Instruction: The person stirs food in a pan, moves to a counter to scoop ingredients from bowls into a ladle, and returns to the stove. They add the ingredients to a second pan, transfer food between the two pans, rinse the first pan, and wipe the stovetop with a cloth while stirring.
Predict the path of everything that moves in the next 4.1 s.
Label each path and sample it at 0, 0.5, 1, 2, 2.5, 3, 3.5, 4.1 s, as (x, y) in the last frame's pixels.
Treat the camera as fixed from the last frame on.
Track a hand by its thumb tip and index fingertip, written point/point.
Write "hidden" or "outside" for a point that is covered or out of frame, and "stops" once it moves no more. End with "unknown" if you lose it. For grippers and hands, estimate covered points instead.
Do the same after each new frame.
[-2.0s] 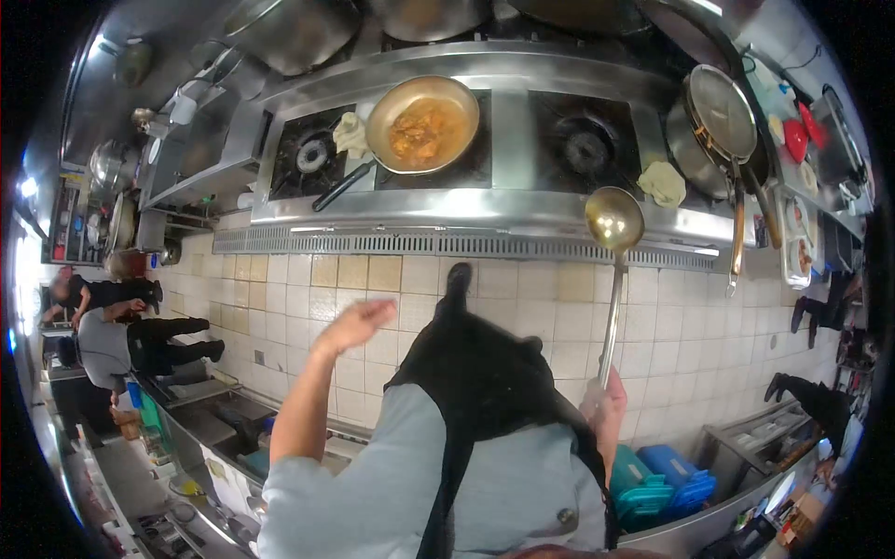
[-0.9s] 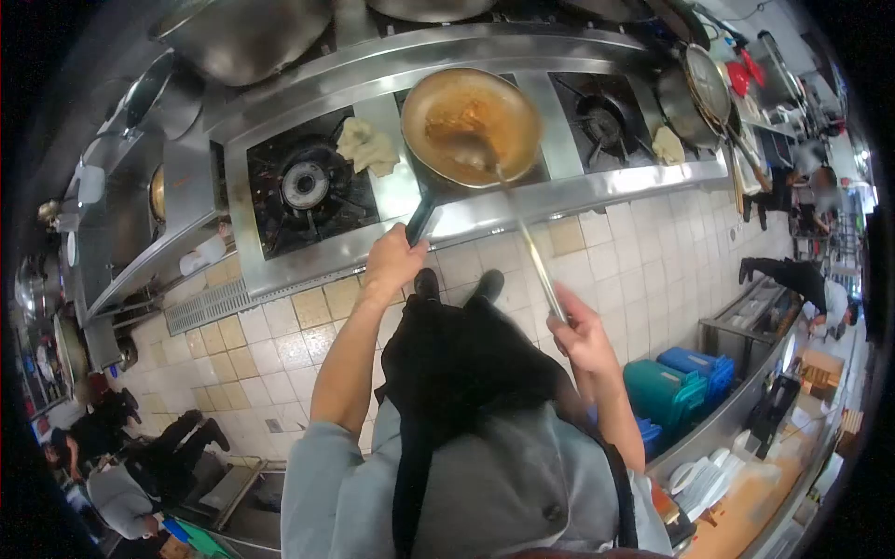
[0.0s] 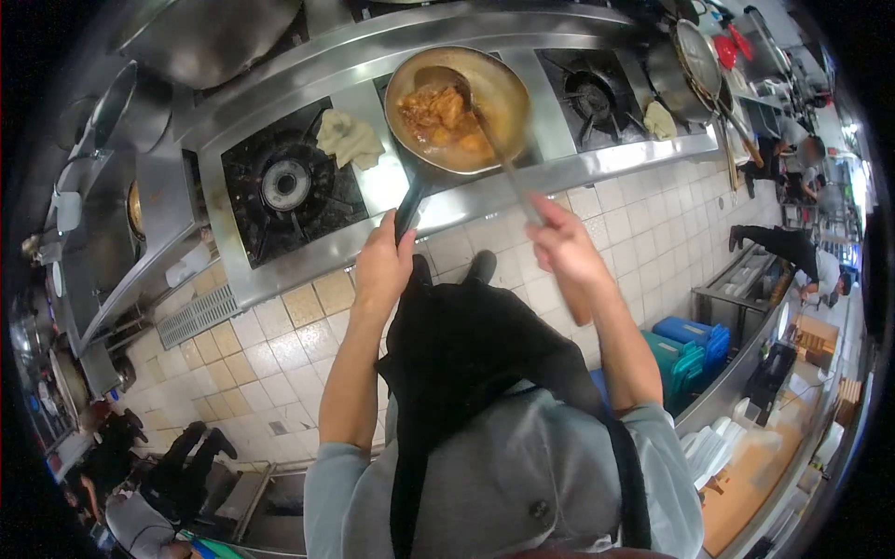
long steel ladle with wooden handle: (496, 151) (533, 162) (513, 181) (524, 194) (527, 164) (495, 166) (516, 193) (561, 144)
left hand: (409, 229)/(391, 207) (415, 232)/(397, 210) (412, 238)/(394, 213) (411, 236)/(393, 210) (401, 223)/(383, 197) (389, 236)/(372, 214) (396, 248)/(377, 219) (352, 336)/(333, 330)
right hand: (534, 227)/(532, 194) (550, 237)/(553, 206) (546, 249)/(534, 231) (576, 310)/(578, 266) (556, 266)/(567, 230) (556, 249)/(555, 214) (556, 290)/(560, 261) (576, 270)/(579, 239)

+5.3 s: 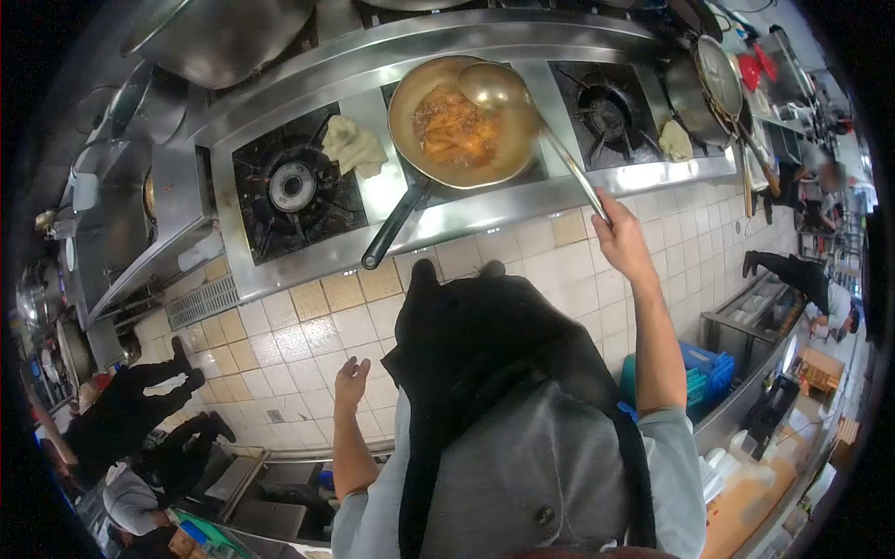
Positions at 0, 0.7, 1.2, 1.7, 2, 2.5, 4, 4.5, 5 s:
long steel ladle with wooden handle: (545, 133) (547, 146) (560, 147) (518, 195) (504, 228) (487, 314) hidden hidden hidden
left hand: (366, 359)/(354, 356) (320, 332)/(311, 326) (285, 274)/(278, 256) (329, 244)/(302, 204) (244, 314)/(204, 288) (180, 401)/(134, 362) unknown
right hand: (598, 216)/(599, 187) (591, 227)/(594, 201) (628, 244)/(627, 217) (735, 411)/(742, 332) (762, 507)/(797, 421) unknown

